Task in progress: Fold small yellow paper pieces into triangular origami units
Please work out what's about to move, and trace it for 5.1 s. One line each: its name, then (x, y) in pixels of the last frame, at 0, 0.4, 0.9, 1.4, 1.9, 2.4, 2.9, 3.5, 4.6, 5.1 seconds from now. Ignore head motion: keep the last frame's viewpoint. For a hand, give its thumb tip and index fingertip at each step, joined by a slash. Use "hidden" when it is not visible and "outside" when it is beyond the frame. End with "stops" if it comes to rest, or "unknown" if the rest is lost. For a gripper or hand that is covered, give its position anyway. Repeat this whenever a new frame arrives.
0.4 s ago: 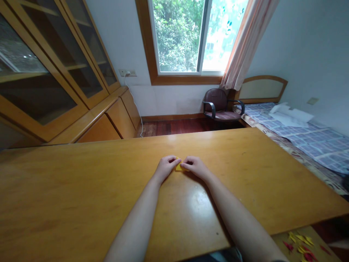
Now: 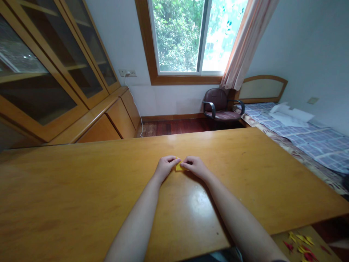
small yellow origami paper: (179, 167) (178, 163) (173, 157) (179, 163) (180, 164) (181, 160) (181, 163) (181, 163) (181, 164) (183, 158)
left hand: (180, 160)/(180, 163) (177, 156)/(176, 161) (168, 151)/(168, 155) (177, 158)/(178, 159) (179, 161)/(180, 163) (171, 154)/(171, 156) (179, 160)/(180, 161) (179, 160)/(180, 162) (180, 160)/(180, 163) (174, 156)/(174, 159)
right hand: (181, 164)/(183, 167) (183, 161)/(184, 165) (187, 156)/(187, 160) (183, 160)/(183, 162) (183, 161)/(183, 163) (187, 158)/(187, 160) (185, 160)/(185, 161) (186, 160)/(186, 162) (184, 160)/(184, 162) (189, 155)/(190, 159)

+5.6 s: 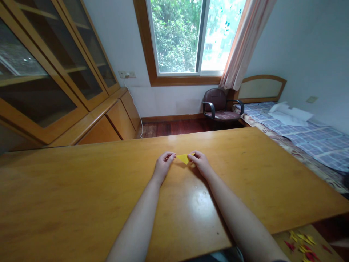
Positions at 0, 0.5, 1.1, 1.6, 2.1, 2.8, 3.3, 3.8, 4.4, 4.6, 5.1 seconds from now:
left hand: (174, 155)/(175, 156) (178, 159)/(179, 158) (183, 164)/(184, 157) (179, 160)/(182, 161) (178, 158)/(177, 162) (178, 158)/(179, 160) (176, 158)/(179, 157) (181, 164)/(182, 161) (178, 159)/(177, 152) (177, 158)/(176, 151) (174, 156)/(171, 147)
right hand: (189, 156)/(190, 159) (188, 156)/(189, 160) (188, 156)/(190, 160) (187, 156)/(187, 162) (184, 161)/(184, 161) (184, 163)/(184, 164) (185, 159)/(186, 164) (185, 158)/(185, 164) (185, 160)/(184, 156) (187, 158)/(187, 154) (188, 157)/(189, 153)

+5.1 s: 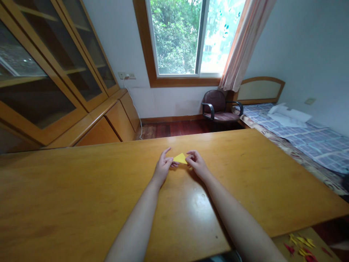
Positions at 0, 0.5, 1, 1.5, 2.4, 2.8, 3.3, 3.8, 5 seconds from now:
small yellow origami paper: (181, 159) (182, 158) (183, 160) (182, 162) (181, 166) (177, 162) (179, 162) (179, 157) (181, 160)
left hand: (173, 158)/(170, 149) (170, 158)/(174, 155) (179, 162)/(181, 161) (180, 162)/(180, 163) (180, 164)/(180, 166) (173, 159)/(174, 162) (176, 160)/(177, 163) (172, 157)/(172, 159) (176, 160)/(177, 162)
right hand: (187, 159)/(188, 155) (189, 158)/(190, 154) (187, 159)/(186, 159) (185, 160)/(184, 160) (182, 164)/(183, 165) (189, 157)/(189, 158) (184, 160)/(184, 161) (191, 154)/(190, 156) (186, 158)/(187, 161)

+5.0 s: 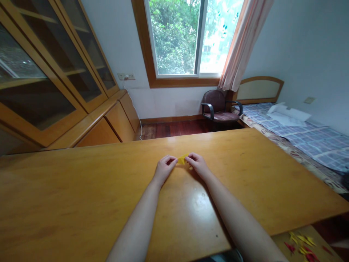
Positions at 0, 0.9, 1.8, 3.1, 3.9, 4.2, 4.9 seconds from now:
left hand: (177, 160)/(177, 162) (177, 159)/(179, 161) (178, 164)/(176, 151) (177, 161)/(177, 158) (177, 161)/(177, 159) stops
right hand: (186, 158)/(187, 161) (187, 159)/(188, 151) (187, 159)/(186, 159) (183, 163)/(183, 157) (183, 162)/(182, 159) (183, 162)/(182, 162) (182, 162)/(181, 163)

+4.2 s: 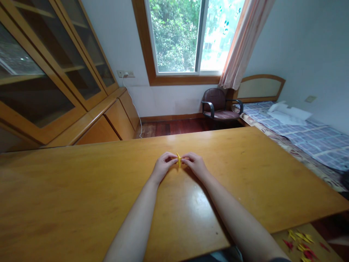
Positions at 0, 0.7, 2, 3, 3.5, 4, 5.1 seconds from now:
left hand: (178, 160)/(177, 158) (178, 160)/(177, 160) (179, 161)/(179, 162) (178, 160)/(177, 157) (177, 159)/(176, 157) (174, 156)/(174, 153) (178, 160)/(175, 151)

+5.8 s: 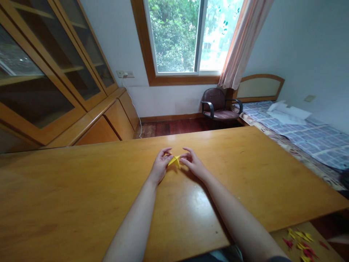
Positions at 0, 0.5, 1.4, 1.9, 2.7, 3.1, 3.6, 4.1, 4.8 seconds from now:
left hand: (173, 156)/(171, 150) (174, 156)/(172, 150) (178, 158)/(177, 155) (177, 158)/(176, 153) (176, 156)/(177, 155) (177, 158)/(177, 155) (178, 160)/(174, 148) (180, 163)/(180, 155) (176, 158)/(176, 154)

